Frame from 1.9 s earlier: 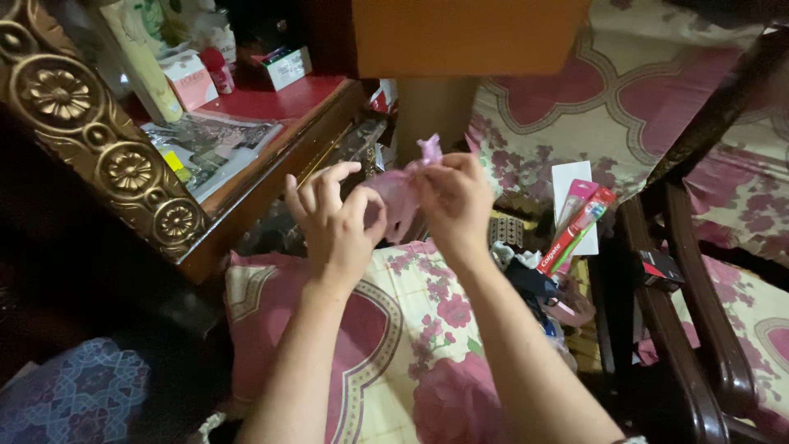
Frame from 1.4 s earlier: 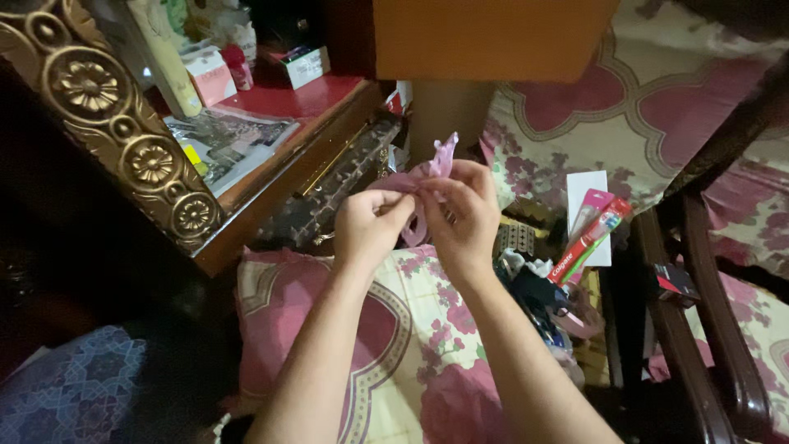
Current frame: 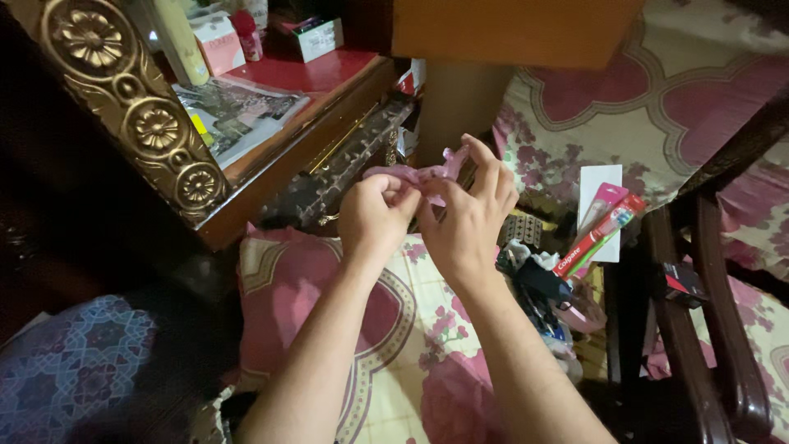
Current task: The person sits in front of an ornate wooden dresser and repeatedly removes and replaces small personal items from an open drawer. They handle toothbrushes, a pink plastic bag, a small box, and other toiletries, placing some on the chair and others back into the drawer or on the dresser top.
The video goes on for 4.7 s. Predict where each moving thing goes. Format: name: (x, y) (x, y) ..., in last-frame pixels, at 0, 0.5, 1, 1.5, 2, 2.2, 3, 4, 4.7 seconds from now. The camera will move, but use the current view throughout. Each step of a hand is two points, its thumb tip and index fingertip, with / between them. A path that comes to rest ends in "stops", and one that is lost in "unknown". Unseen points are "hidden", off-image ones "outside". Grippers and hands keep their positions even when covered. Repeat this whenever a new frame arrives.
pink plastic bag: (417, 183) (419, 184) (421, 190) (426, 203) (425, 203) (421, 199) (430, 187) (428, 190) (423, 196)
left hand: (417, 192)/(407, 193) (416, 194)/(407, 189) (411, 192)/(411, 194) (417, 210)/(417, 195) (412, 213)/(413, 197) (409, 205)/(409, 190) (413, 206)/(420, 190) (416, 205)/(420, 194) (396, 198)/(411, 189)

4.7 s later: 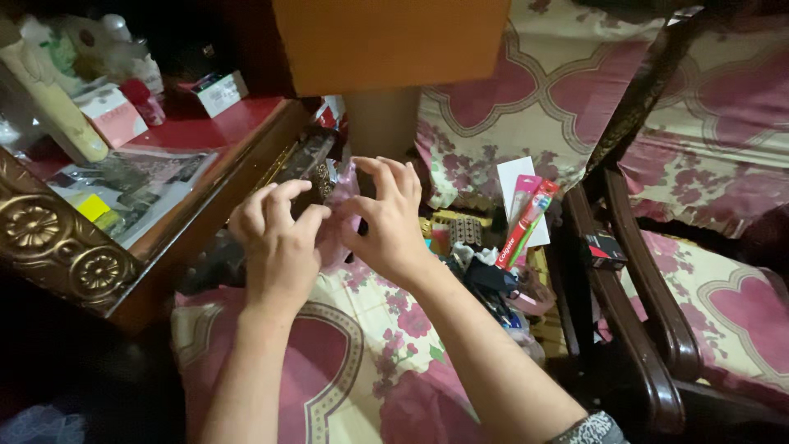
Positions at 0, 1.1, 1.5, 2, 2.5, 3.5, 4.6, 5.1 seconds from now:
left hand: (312, 227)/(324, 216) (333, 243)/(334, 226) (333, 236)/(328, 227) (336, 225)/(326, 210) (333, 226)/(327, 215) (344, 231)/(339, 219) (340, 221)/(327, 212) (332, 225)/(317, 216)

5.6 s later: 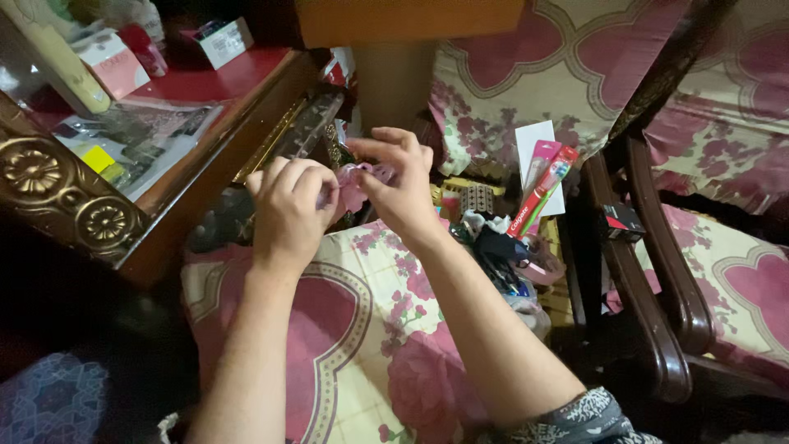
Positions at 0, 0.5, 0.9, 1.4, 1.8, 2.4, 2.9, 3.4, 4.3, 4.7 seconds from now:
pink plastic bag: (351, 187) (352, 192) (350, 193) (356, 202) (360, 194) (338, 190) (349, 190) (359, 196) (358, 208) (365, 208)
left hand: (337, 187)/(332, 184) (339, 193)/(334, 185) (337, 195)/(328, 194) (345, 203)/(337, 198) (345, 201)/(335, 201) (325, 181)/(316, 175) (338, 192)/(336, 172) (340, 200)/(342, 184) (338, 196)/(338, 194) (350, 208)/(344, 191)
right hand: (361, 183)/(355, 152) (374, 182)/(363, 175) (393, 161)/(397, 159) (374, 190)/(369, 181) (399, 157)/(402, 153) (378, 169)/(384, 160) (366, 186)/(355, 171) (380, 186)/(371, 172) (369, 198)/(362, 175) (380, 186)/(380, 175)

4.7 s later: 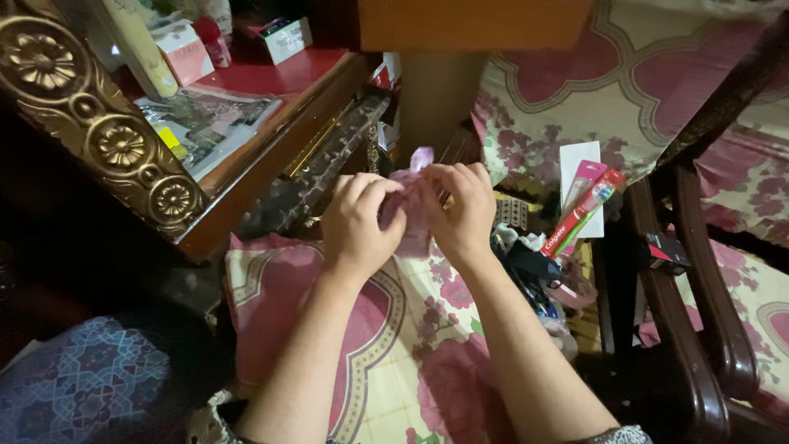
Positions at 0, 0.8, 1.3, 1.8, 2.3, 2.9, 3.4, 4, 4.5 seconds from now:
pink plastic bag: (412, 207) (406, 197) (417, 200) (423, 219) (398, 222) (424, 228) (415, 219) (409, 224) (405, 202)
left hand: (397, 207)/(394, 189) (354, 172)/(358, 173) (332, 158)/(343, 144) (369, 173)/(383, 158) (367, 176)/(382, 176) (430, 238)/(408, 189) (410, 234)/(395, 226) (364, 245)/(378, 189) (364, 233)/(382, 168)
right hand: (427, 187)/(430, 177) (469, 165)/(452, 173) (501, 141)/(468, 135) (481, 169)/(453, 142) (429, 249)/(433, 224) (428, 291)/(418, 224) (428, 264)/(407, 205) (412, 291)/(413, 215) (407, 222)/(386, 209)

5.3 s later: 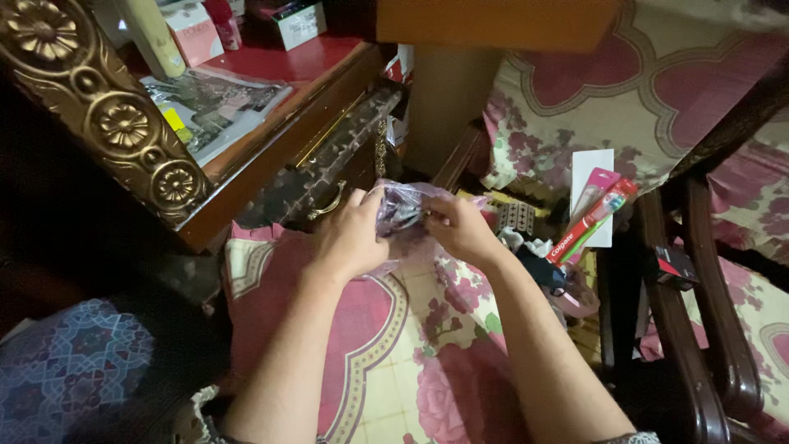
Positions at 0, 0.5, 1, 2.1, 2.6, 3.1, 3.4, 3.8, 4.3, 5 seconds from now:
pink plastic bag: (408, 220) (411, 225) (411, 227) (417, 224) (408, 223) (399, 220) (401, 218) (416, 218) (475, 208) (501, 189)
left hand: (376, 245)/(377, 185) (375, 224)/(385, 224) (372, 242)/(374, 240) (383, 235)/(383, 230) (363, 241)/(379, 189) (357, 249)/(355, 178) (362, 248)/(357, 177) (354, 209)/(373, 189) (496, 176)/(475, 173) (496, 176)/(485, 149)
right hand: (432, 224)/(420, 213) (444, 211)/(436, 204) (438, 231)/(421, 222) (446, 208)/(443, 194) (426, 241)/(424, 217) (452, 236)/(429, 197) (438, 237)/(441, 192) (445, 252)/(449, 192) (475, 213)/(507, 138) (513, 185)/(518, 186)

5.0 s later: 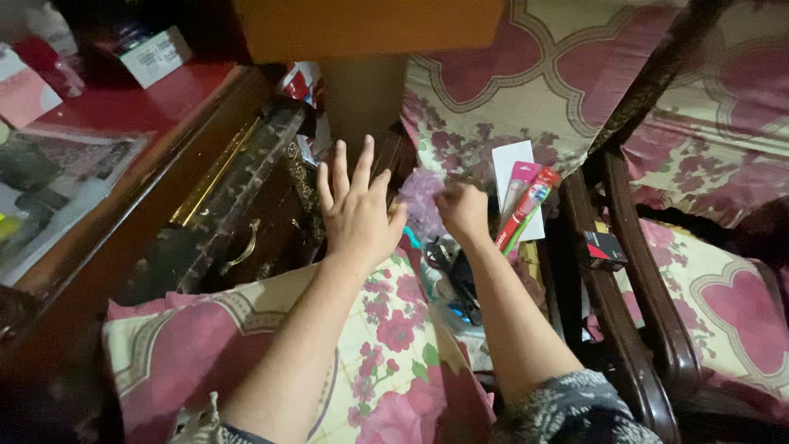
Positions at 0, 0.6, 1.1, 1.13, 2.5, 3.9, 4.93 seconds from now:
pink plastic bag: (423, 203) (412, 218) (396, 205) (394, 207) (403, 218) stops
clear bottle with white cap: (53, 31) (53, 31) (53, 31) (53, 31) (53, 31) (53, 31) (117, 116)
left hand: (403, 202)/(387, 172) (358, 215)/(349, 171) (339, 222)/(332, 166) (341, 226)/(330, 168) (123, 144)/(38, 79) (98, 154)/(43, 82) (96, 159)/outside
right hand: (436, 197)/(442, 196) (429, 223)/(430, 213) (393, 229)/(414, 188) (387, 232)/(407, 187) (175, 134)/(168, 60) (101, 101)/(111, 56) (90, 139)/(115, 120)

